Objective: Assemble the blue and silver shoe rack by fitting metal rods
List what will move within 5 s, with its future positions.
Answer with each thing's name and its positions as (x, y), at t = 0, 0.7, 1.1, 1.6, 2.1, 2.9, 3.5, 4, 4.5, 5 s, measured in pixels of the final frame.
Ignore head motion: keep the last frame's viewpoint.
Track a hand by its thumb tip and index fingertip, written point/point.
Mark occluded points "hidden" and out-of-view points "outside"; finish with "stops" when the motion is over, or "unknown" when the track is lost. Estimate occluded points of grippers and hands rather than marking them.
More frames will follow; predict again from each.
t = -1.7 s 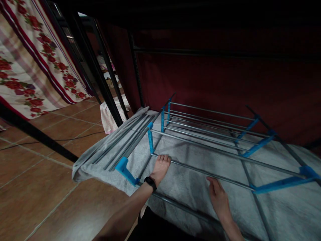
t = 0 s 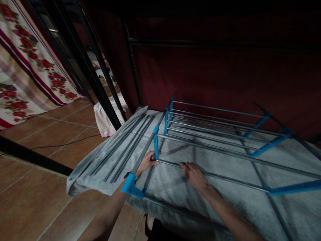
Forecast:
right hand: (186, 171)/(180, 165) (187, 171)/(176, 164) (169, 166)/(163, 160) (166, 164)/(159, 159) (162, 162)/(158, 160) (162, 159)/(159, 158) (162, 160)/(159, 159) (162, 160)/(158, 160) (163, 160)/(158, 159) (161, 160)/(160, 158)

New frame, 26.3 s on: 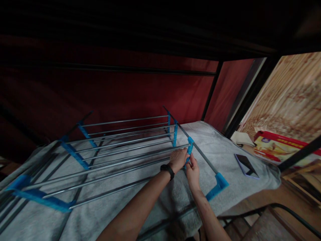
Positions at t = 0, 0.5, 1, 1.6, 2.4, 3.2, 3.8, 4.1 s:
silver metal rod: (128, 171) (129, 170) (136, 170) (137, 169) (135, 170) (131, 170) stops
left hand: (188, 156)/(187, 154) (164, 168)/(169, 156) (158, 167)/(161, 160) (158, 167)/(161, 161) (156, 169)/(161, 160) (155, 166)/(159, 161) (153, 167)/(158, 162) (154, 172)/(160, 166)
right hand: (187, 164)/(190, 153) (187, 163)/(188, 154) (187, 158)/(188, 156) (188, 158)/(188, 156) (188, 158)/(189, 157) (187, 155)/(187, 152) (187, 156)/(186, 152) (188, 161)/(189, 156)

